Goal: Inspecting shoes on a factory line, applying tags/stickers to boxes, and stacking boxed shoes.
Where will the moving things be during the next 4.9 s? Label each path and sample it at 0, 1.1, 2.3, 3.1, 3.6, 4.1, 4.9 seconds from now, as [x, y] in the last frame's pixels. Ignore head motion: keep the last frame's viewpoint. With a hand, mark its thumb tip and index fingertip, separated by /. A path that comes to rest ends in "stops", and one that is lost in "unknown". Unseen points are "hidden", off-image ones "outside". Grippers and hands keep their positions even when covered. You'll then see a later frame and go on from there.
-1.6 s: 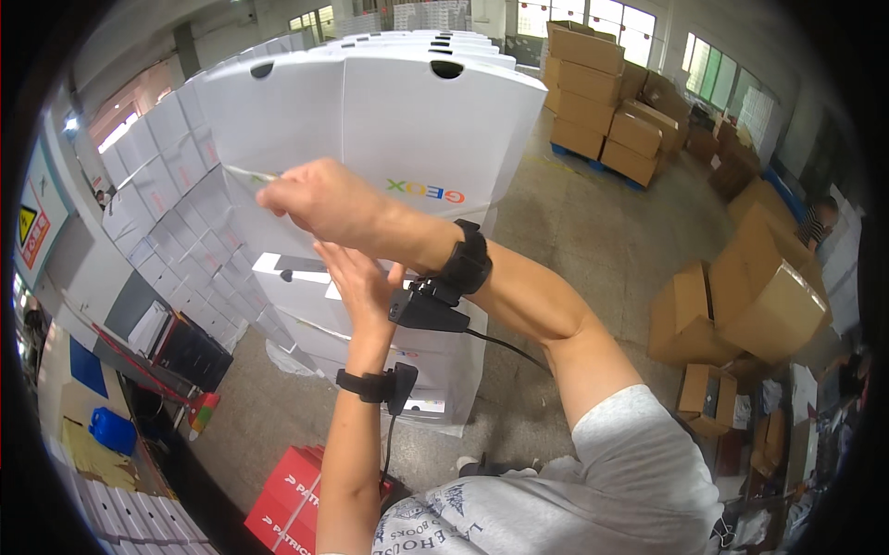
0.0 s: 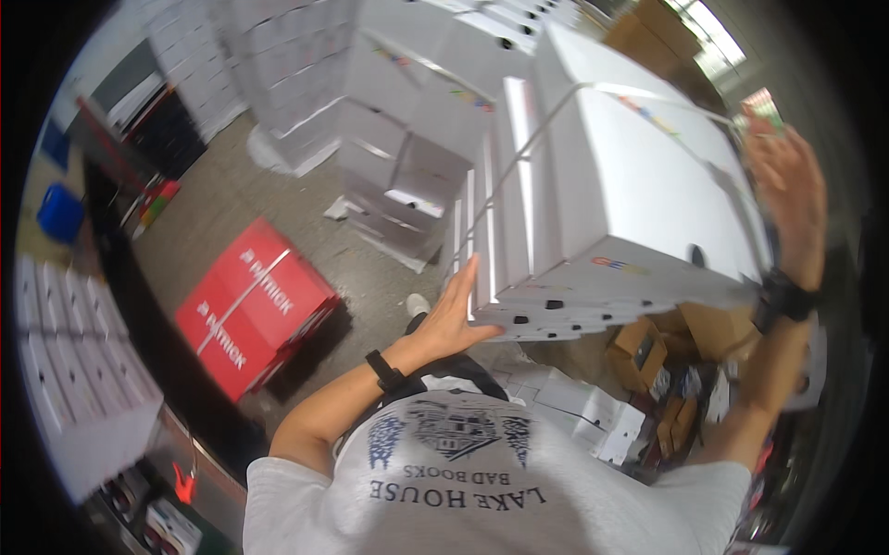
bundle of white shoeboxes: [597, 208] [185, 183] [160, 255] [160, 255] [160, 255] [160, 255] hidden
white GEOX shoebox: hidden hidden [93, 488] outside outside outside outside
left hand: [499, 331]/[474, 255] [133, 402]/[89, 379] unknown

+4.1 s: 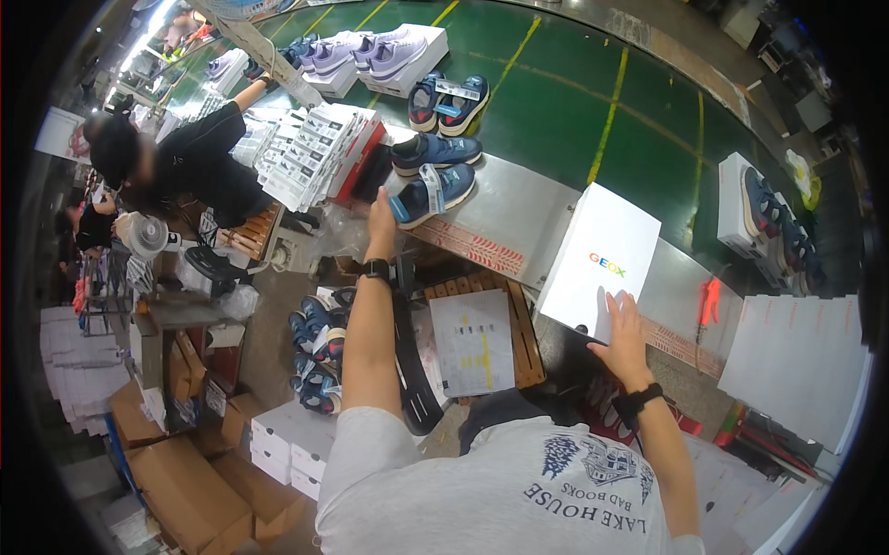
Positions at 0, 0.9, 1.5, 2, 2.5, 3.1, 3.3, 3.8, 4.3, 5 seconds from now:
white GEOX shoebox: [601, 261] [649, 262] [643, 246] [637, 235] [636, 237] [637, 232] [637, 234] [638, 233] [635, 234] [633, 241]
white barcode label: [432, 189] [432, 189] [663, 218] [648, 250] [645, 260] [646, 259] [647, 258] [647, 258] [646, 260] [642, 271]
blue water-repellent sticker: hidden hidden [595, 127] [603, 175] [605, 179] [612, 182] [618, 183] [612, 184] [601, 179] [596, 195]
left hand: [383, 189]/[392, 200] [426, 176]/[397, 154] [613, 196]/[575, 146] [612, 237]/[589, 185] [611, 248]/[592, 191] [613, 247]/[599, 193] [612, 246]/[605, 194] [609, 246]/[599, 193] [608, 246]/[586, 189] [601, 261]/[584, 203]
right hand: [595, 345]/[612, 297] [699, 286]/[703, 247] [689, 270]/[687, 231] [676, 266]/[685, 265] [674, 275]/[687, 273] [674, 272]/[686, 270] [674, 273]/[690, 270] [672, 270]/[684, 256] [676, 261]/[685, 260] [673, 283]/[686, 268]

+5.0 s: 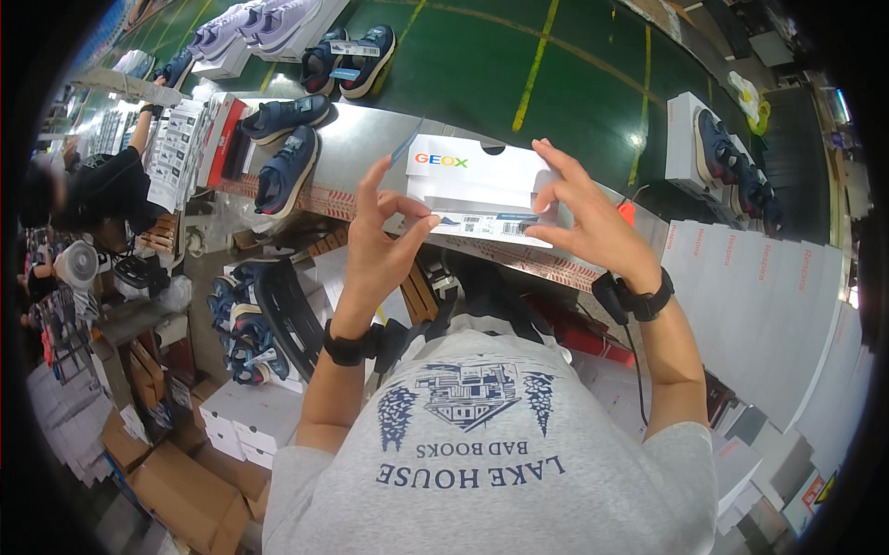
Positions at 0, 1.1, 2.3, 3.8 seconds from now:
white barcode label: [483, 223] [485, 223] [483, 221] [466, 213]
blue water-repellent sticker: [406, 143] [395, 132] hidden [518, 171]
left hand: [429, 219]/[388, 158] [429, 217]/[385, 150] [459, 236]/[472, 202] [495, 164]/[489, 150]
right hand: [533, 232]/[550, 212] [531, 234]/[551, 222] [521, 200]/[530, 156] [527, 182]/[533, 178]

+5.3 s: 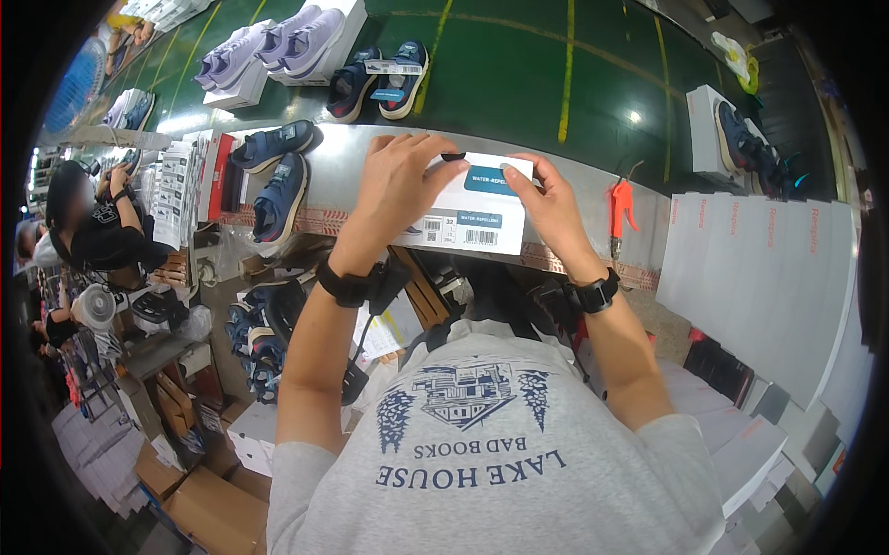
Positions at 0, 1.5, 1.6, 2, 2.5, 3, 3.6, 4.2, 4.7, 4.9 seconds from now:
white GEOX shoebox: [458, 203] [556, 114] [556, 106] [564, 73] [594, 62] stops
pair of navy sneakers: [276, 176] [276, 169] [277, 174] [274, 163] [275, 174] [434, 119] [609, 82] [601, 51] [611, 63] [619, 65]
orange air blow gun: [621, 205] [621, 205] [621, 205] [621, 205] [621, 205] [623, 203] [660, 188] [661, 178] [684, 142] [670, 148]
white barcode label: [453, 228] [562, 142] [563, 137] hidden hidden hidden hidden hidden hidden hidden
blue water-repellent sticker: [490, 180] [624, 134] [619, 132] hidden hidden hidden hidden hidden hidden hidden
left hand: [458, 168]/[447, 154] [290, 221]/[271, 208] [279, 236]/[261, 221] [245, 203]/[243, 203] [269, 221]/[263, 206] [327, 109]/[388, 101] [532, 34]/[562, 50] [526, 17]/[552, 21] [540, 15]/[576, 27] [558, 16]/[587, 33]
right hand: [507, 174]/[507, 160] [605, 140]/[619, 114] [609, 135]/[623, 107] [569, 144]/[565, 113] [580, 185]/[590, 164] [615, 221]/[632, 203] [661, 214]/[657, 189] [671, 200]/[663, 179] [694, 156]/[690, 137] [688, 163]/[680, 143]

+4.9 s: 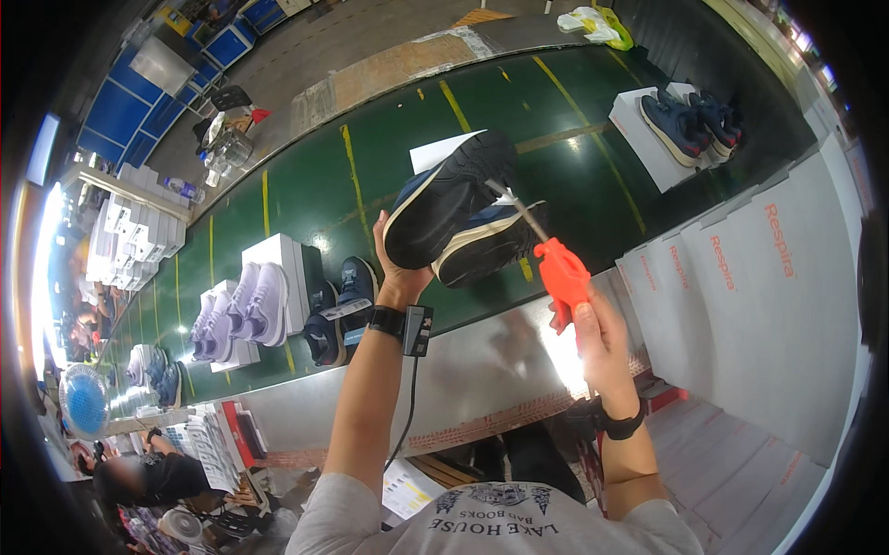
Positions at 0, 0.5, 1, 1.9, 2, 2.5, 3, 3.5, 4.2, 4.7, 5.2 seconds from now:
white GEOX shoebox: hidden hidden hidden [774, 529] [777, 520] [645, 503] [444, 415] [412, 428] [409, 419] [408, 419] [400, 428]
pair of navy sneakers: [465, 215] [458, 200] [448, 172] [520, 194] stops
orange air blow gun: [563, 277] [545, 335] [567, 289] [560, 306] stops
white barcode label: [346, 308] [346, 308] [346, 308] [346, 308] [409, 271] [406, 258] [339, 350] [403, 428] [417, 451] [414, 449] [401, 448]
left hand: [379, 210]/[423, 194] [378, 201]/[410, 188] [405, 188]/[425, 177] [460, 284]/[443, 262] [416, 285]/[398, 275] [384, 276]/[378, 274] [285, 395]/[274, 385] [356, 443]/[356, 432] [377, 457]/[373, 451] [375, 451]/[374, 445] [449, 480]/[450, 456]
right hand: [581, 302]/[566, 272] [558, 355]/[544, 332] [564, 307]/[576, 282] unknown

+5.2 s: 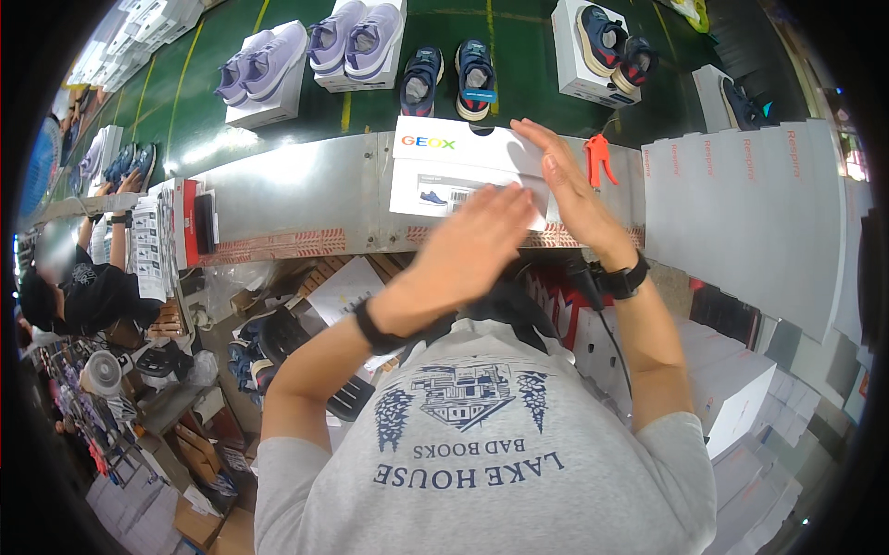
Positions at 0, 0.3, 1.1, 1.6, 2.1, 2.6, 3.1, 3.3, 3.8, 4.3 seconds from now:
white GEOX shoebox: [468, 172] [462, 165] [457, 172] [450, 170] [450, 170] [450, 170] [440, 163] [447, 158] [507, 198] [527, 144]
pair of navy sneakers: [447, 82] [447, 82] [447, 82] [447, 82] [447, 82] [447, 82] [447, 82] [447, 82] [447, 82] [488, 24]
white barcode label: [461, 198] [479, 195] [463, 193] [458, 190] [458, 190] [458, 190] [436, 184] [456, 178] [500, 218] [531, 171]
blue water-repellent sticker: [479, 94] [479, 94] [485, 79] [494, 152] [484, 157] [482, 157] [467, 150] [474, 152] [555, 196] [579, 156]
left hand: [506, 253]/[528, 214] [458, 227]/[476, 185] [431, 206]/[429, 156] [476, 144]/[471, 138] [464, 146]/[458, 136] [463, 148]/[456, 139] [421, 121]/[429, 105] [413, 115]/[423, 97] [471, 101]/[471, 80] [491, 21]/[474, 32]
right hand: [537, 163]/[515, 141] [529, 159]/[518, 125] [497, 72]/[500, 77] [517, 152]/[520, 155] [507, 160]/[512, 161] [505, 161]/[510, 162] [461, 192]/[480, 136] [393, 235]/[398, 174] [541, 216]/[561, 174] [562, 176]/[582, 136]

